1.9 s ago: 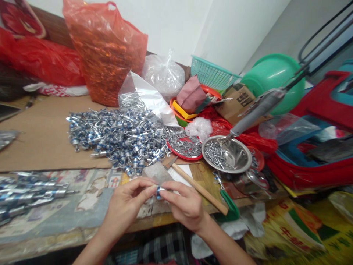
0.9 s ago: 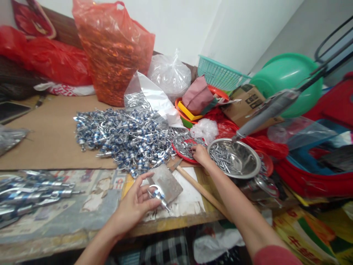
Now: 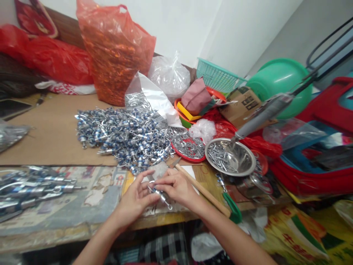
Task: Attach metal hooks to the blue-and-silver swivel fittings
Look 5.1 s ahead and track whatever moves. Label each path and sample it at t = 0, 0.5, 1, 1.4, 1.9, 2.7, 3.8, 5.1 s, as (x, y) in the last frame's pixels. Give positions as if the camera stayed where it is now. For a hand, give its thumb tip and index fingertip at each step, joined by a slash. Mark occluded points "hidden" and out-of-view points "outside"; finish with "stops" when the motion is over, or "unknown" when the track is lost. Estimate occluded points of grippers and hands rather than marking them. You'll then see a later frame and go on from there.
wooden-handled hammer: (199, 187) (198, 185) (198, 187) (197, 186) (197, 187) (204, 199) (199, 185) (199, 185)
left hand: (161, 193)/(155, 173) (161, 192)/(154, 172) (161, 193)/(155, 173) (161, 193)/(155, 174) (161, 193)/(154, 174) (161, 192)/(154, 173) (160, 188)/(159, 179) (163, 186)/(162, 181)
right hand: (156, 186)/(152, 183) (185, 179)/(185, 168) (176, 176)/(171, 178) (167, 193)/(159, 193) (183, 184)/(174, 175) (199, 203)/(184, 189) (185, 152)/(181, 150) (173, 196)/(163, 189)

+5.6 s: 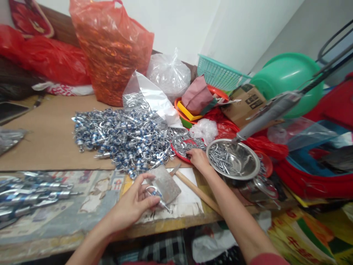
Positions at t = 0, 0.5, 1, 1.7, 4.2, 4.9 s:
left hand: (161, 195)/(155, 179) (157, 195)/(148, 182) stops
right hand: (191, 154)/(185, 153) (188, 152)/(185, 152) (156, 188)/(155, 189) (164, 198)/(155, 198) (185, 149)/(183, 149) (181, 160)/(177, 161)

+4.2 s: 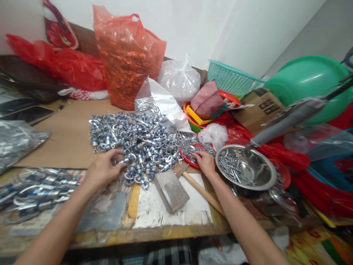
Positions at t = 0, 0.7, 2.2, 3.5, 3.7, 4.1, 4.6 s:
wooden-handled hammer: (205, 194) (205, 194) (205, 194) (205, 194) (205, 194) (205, 194) (213, 200)
blue-and-silver swivel fitting: hidden (170, 191) (171, 200) (164, 200) stops
right hand: (194, 154)/(192, 154) (191, 165)/(186, 166) (181, 213)/(170, 208) (194, 156)/(191, 152) (190, 166)/(187, 166) (171, 200)/(162, 199) (196, 192)/(190, 181)

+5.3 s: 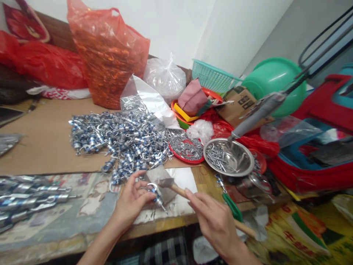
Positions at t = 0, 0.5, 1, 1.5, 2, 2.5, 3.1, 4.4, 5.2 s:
wooden-handled hammer: (205, 206) (195, 185) (195, 179) stops
blue-and-silver swivel fitting: (156, 196) (159, 196) (161, 194) (162, 195) (163, 195) (158, 191) (165, 197) (157, 197) (157, 198)
left hand: (156, 192)/(145, 172) (157, 193)/(155, 195) (160, 195)/(159, 196) (159, 196)/(159, 197) (159, 196)/(160, 196) (159, 196)/(159, 184) (161, 198)/(164, 199) (159, 192)/(151, 172) (158, 194)/(152, 172)
right hand: (196, 207)/(182, 193) (185, 173)/(181, 169) (180, 153)/(180, 150) (184, 154)/(181, 151) (187, 150)/(184, 150) (164, 192)/(160, 189) (177, 203)/(167, 200) (186, 152)/(183, 144) (157, 191)/(152, 188)

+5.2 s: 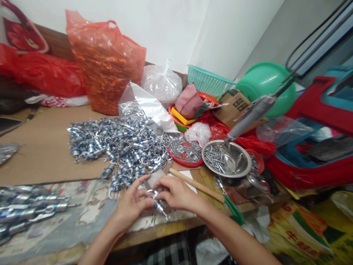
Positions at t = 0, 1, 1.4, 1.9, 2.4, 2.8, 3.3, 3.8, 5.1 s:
wooden-handled hammer: (195, 184) (208, 213) (200, 212) (194, 184) stops
blue-and-silver swivel fitting: (157, 202) (157, 201) (157, 201) (161, 199) (162, 202) (163, 202) (156, 197) (159, 196) (158, 203)
left hand: (157, 199)/(151, 176) (158, 199)/(151, 177) (158, 199)/(151, 176) (157, 198)/(159, 199) (158, 201)/(163, 201) (158, 201)/(163, 201) (158, 200)/(157, 186) (158, 198)/(163, 194) (159, 197)/(152, 182)
right hand: (156, 196)/(152, 192) (207, 220)/(193, 202) (197, 212)/(185, 196) (190, 157)/(185, 156) (186, 156)/(186, 152) (181, 152)/(183, 149) (160, 195)/(158, 199) (162, 193)/(162, 196) (191, 158)/(188, 153)

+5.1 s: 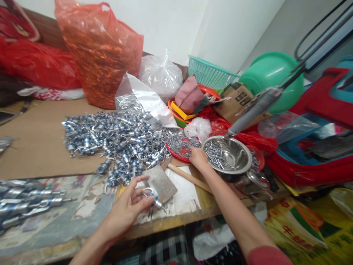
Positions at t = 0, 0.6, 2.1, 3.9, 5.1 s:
blue-and-silver swivel fitting: (155, 199) (154, 198) (153, 198) outside outside
left hand: (155, 194)/(149, 179) (153, 194)/(147, 183) (153, 196)/(147, 184) (93, 170)/(87, 166) (153, 197)/(155, 191)
right hand: (191, 154)/(188, 149) (183, 152)/(184, 149) (164, 203)/(151, 197) (182, 155)/(181, 152) (179, 150)/(177, 151)

